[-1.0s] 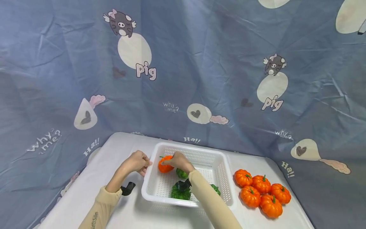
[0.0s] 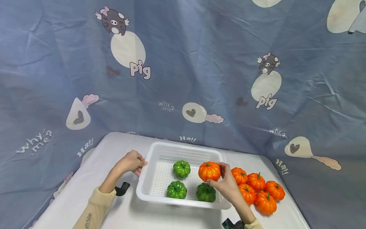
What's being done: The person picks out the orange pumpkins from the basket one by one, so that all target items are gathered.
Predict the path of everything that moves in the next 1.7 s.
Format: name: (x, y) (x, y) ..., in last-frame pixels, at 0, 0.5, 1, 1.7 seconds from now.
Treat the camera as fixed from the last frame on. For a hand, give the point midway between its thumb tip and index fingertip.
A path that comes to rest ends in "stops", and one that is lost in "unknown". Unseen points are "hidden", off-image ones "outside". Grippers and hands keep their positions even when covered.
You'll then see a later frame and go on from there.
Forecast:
small orange pumpkin: (209, 172) (249, 195) (254, 214) (247, 213)
right hand: (208, 172) (250, 198) (252, 216) (247, 217)

